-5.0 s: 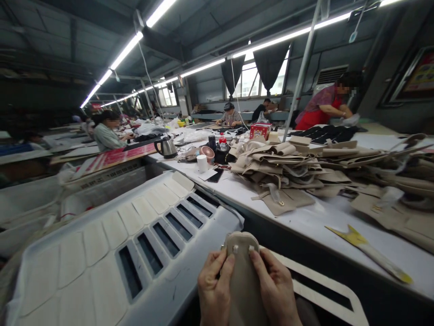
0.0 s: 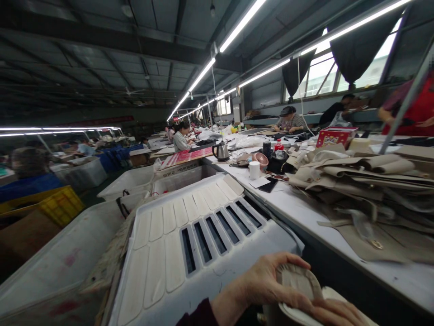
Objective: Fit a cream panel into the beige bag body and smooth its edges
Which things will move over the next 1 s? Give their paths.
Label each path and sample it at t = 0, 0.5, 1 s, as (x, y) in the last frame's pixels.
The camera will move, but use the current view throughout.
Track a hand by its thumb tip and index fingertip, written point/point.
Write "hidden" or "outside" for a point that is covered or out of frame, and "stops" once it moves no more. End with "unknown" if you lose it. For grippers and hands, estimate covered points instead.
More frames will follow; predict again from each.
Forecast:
beige bag body: (298, 294) (301, 299) (294, 323)
left hand: (311, 310)/(306, 267) (317, 312)/(311, 275) (261, 249)/(298, 263)

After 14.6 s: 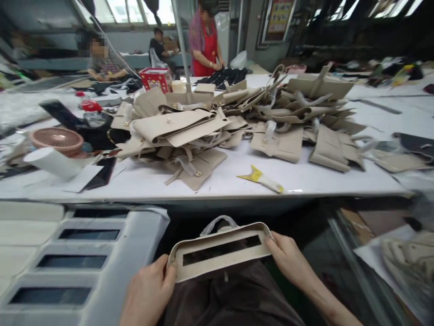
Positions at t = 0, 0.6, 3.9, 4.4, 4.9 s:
left hand: (171, 261)/(171, 276) (174, 267)/(173, 277) outside outside unknown

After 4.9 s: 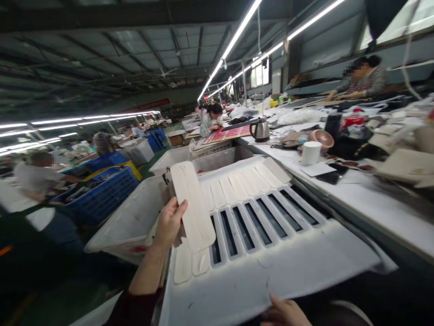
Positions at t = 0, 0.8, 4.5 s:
solid cream oblong panel: (193, 206) hidden outside

